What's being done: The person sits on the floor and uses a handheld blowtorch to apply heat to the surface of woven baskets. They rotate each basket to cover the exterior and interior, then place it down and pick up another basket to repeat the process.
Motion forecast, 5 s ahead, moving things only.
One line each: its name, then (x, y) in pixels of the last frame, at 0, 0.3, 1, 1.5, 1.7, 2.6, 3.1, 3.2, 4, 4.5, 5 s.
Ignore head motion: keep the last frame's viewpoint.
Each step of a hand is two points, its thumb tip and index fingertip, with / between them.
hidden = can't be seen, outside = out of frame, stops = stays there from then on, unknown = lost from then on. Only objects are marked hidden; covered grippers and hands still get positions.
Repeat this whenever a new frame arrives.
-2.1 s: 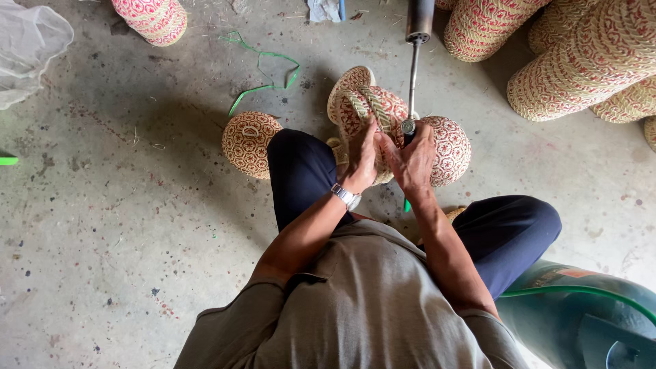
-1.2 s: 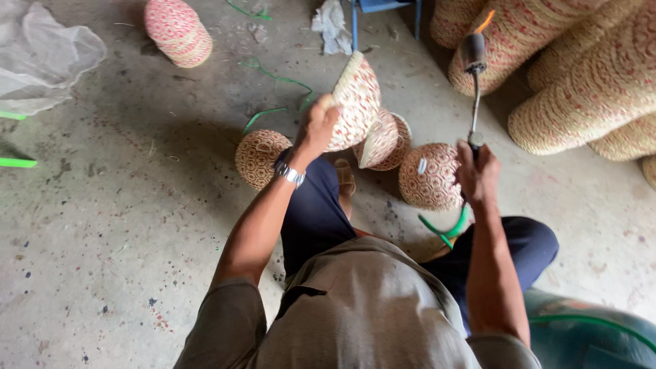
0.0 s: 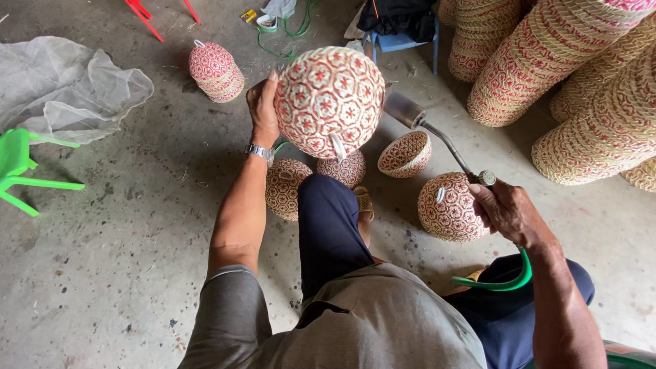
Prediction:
gas blowtorch with green hose: (453, 152) (452, 156) (436, 167) (437, 163) (443, 152) (466, 151) (460, 124) (466, 115) (466, 146) (431, 160) (447, 135)
red-patterned woven dome basket with loop: (330, 105) (323, 93) (335, 84) (336, 75) (337, 75) (346, 80) (368, 108) (374, 104) (351, 93) (341, 74) (347, 69)
left hand: (269, 73)/(278, 94) (258, 82)/(279, 72) (279, 96)/(300, 83) (280, 95)/(300, 81) (286, 103)/(303, 94) (283, 65)/(298, 73) (346, 91)/(348, 107) (349, 100)/(358, 110) (311, 104)/(322, 96) (294, 93)/(304, 81) (307, 83)/(319, 80)
right hand: (473, 188)/(483, 211) (475, 195)/(483, 218) (462, 204)/(472, 227) (464, 200)/(474, 222) (461, 189)/(465, 210) (495, 188)/(498, 211) (490, 159)/(506, 183) (488, 153)/(507, 173) (476, 191)/(487, 195) (460, 199)/(469, 214) (474, 177)/(485, 194)

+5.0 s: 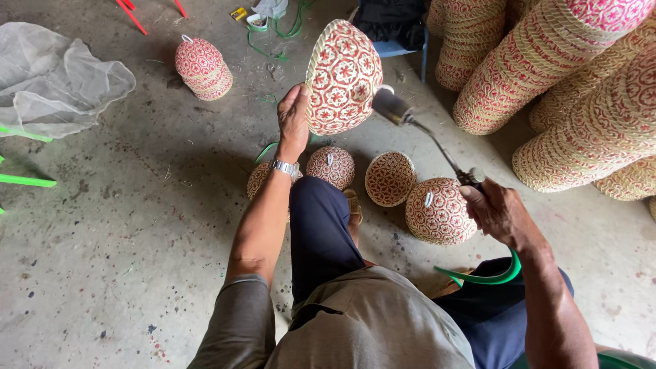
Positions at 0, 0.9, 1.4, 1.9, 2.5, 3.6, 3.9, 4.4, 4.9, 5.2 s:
gas blowtorch with green hose: (439, 147) (482, 135) (473, 121) (434, 148) (445, 108) (409, 167) (408, 163) (380, 165) (406, 152) (433, 158)
red-patterned woven dome basket with loop: (343, 78) (340, 86) (365, 107) (331, 103) (379, 123) (390, 146) (376, 128) (359, 119) (362, 117) (360, 107)
left hand: (303, 89)/(315, 87) (280, 88)/(297, 76) (330, 102)/(342, 103) (354, 142)/(350, 144) (396, 181)/(390, 177) (357, 178)/(357, 168) (354, 170)/(344, 152) (348, 167)/(340, 156) (354, 167)/(355, 159) (347, 155)/(350, 150)
right hand: (464, 187)/(473, 204) (505, 172)/(507, 199) (495, 162)/(500, 188) (464, 189)/(471, 207) (431, 159)/(446, 167) (427, 207)/(441, 211) (419, 200)/(431, 202) (404, 198)/(411, 196) (416, 191)/(428, 200) (436, 207)/(443, 217)

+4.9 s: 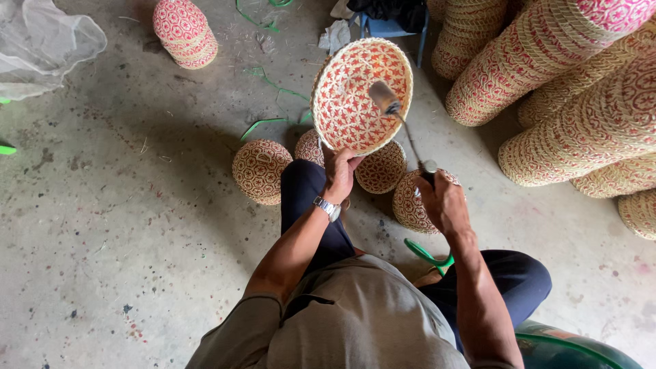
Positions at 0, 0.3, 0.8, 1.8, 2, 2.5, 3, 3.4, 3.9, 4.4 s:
gas blowtorch with green hose: (410, 138) (437, 147) (459, 156) (476, 161) (446, 152) (421, 164) (498, 139) (507, 108) (530, 130) (481, 158)
red-patterned woven dome basket with loop: (362, 97) (359, 86) (364, 95) (385, 116) (393, 116) (393, 113) (385, 116) (398, 134) (362, 151) (355, 149)
left hand: (352, 151)/(352, 142) (344, 137)/(347, 132) (328, 122)/(328, 111) (349, 130)/(346, 113) (357, 135)/(356, 120) (357, 140)/(354, 128) (358, 153)/(364, 147) (362, 158)/(352, 150) (374, 200)/(375, 171) (354, 169)/(350, 163)
right hand: (417, 180)/(428, 190) (436, 198)/(442, 208) (461, 201)/(465, 220) (472, 205)/(468, 221) (452, 194)/(453, 211) (430, 199)/(443, 203) (468, 186)/(471, 196) (470, 161)/(479, 162) (492, 177)/(500, 176) (451, 206)/(455, 205)

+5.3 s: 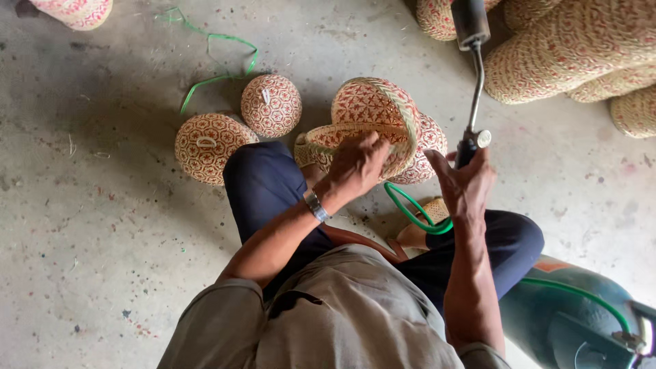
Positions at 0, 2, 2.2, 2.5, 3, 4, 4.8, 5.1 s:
gas blowtorch with green hose: (478, 92) (527, 216) (526, 177) (484, 91) (455, 118) (414, 148) (420, 149) (434, 157)
red-patterned woven dome basket with loop: (354, 150) (216, 147) (218, 150) (204, 156) stops
red-patterned woven dome basket with loop: (376, 108) (445, 158) (427, 161) (370, 150) (347, 107) (313, 113) (323, 110) (311, 101)
left hand: (385, 151)/(377, 154) (232, 155)/(191, 149) (219, 147)/(186, 136) (254, 155)/(233, 124) (313, 141)/(301, 120) (268, 123)/(255, 82) (275, 127)/(261, 91) (253, 114)/(243, 73)
right hand: (428, 153)/(458, 153) (523, 211)/(538, 219) (493, 185)/(509, 192) (432, 159)/(449, 167) (438, 183)/(442, 183) (422, 201)/(432, 207) (429, 204)/(433, 216) (446, 209)/(450, 224)

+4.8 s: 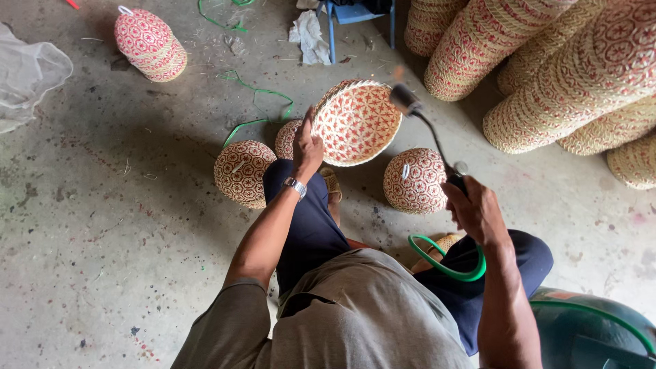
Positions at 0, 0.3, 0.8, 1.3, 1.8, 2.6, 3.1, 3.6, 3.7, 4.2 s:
gas blowtorch with green hose: (437, 140) (448, 146) (427, 134) (497, 102) (463, 114) (395, 155) (396, 147) (431, 154) (423, 160) (396, 141)
red-patterned woven dome basket with loop: (356, 123) (349, 112) (369, 118) (410, 143) (399, 178) (371, 123) (366, 110) (342, 102) (345, 105) (380, 128)
left hand: (315, 138)/(309, 106) (301, 122)/(299, 88) (332, 147)/(324, 132) (360, 163)/(348, 145) (363, 160)/(362, 159) (349, 160)/(340, 145) (349, 155)/(330, 134) (334, 153)/(311, 135) (335, 154)/(312, 134) (344, 154)/(345, 145)
right hand: (445, 184)/(449, 199) (460, 189)/(465, 205) (440, 182)/(443, 197) (453, 155)/(469, 161) (458, 161)/(469, 168) (417, 196)/(428, 196) (412, 190)/(423, 193) (437, 201)/(447, 207) (437, 199)/(447, 206) (420, 186)/(430, 191)

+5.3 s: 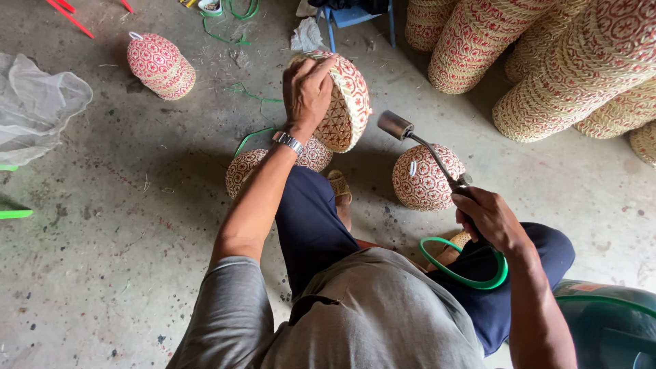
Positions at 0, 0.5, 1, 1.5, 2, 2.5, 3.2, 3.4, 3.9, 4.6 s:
gas blowtorch with green hose: (434, 156) (418, 155) (445, 140) (439, 133) (422, 137) (421, 145) (399, 142) (440, 146) (413, 155) (439, 114)
red-patterned woven dome basket with loop: (333, 103) (340, 106) (332, 111) (315, 99) (325, 92) (318, 85) (330, 96) (327, 92) (325, 98) (337, 97)
left hand: (327, 72)/(333, 54) (331, 87)/(330, 77) (304, 97)/(308, 86) (252, 98)/(263, 93) (281, 119)/(294, 106) (270, 103)/(278, 94) (293, 103)/(300, 98) (284, 107)/(294, 99) (293, 106)/(299, 101) (299, 115)/(307, 106)
right hand: (457, 197)/(462, 218) (447, 192)/(451, 213) (465, 174)/(470, 196) (474, 176)/(477, 197) (453, 184)/(457, 204) (457, 187)/(461, 205) (438, 183)/(446, 196) (462, 178)/(466, 197) (446, 182)/(454, 195) (462, 162)/(465, 179)

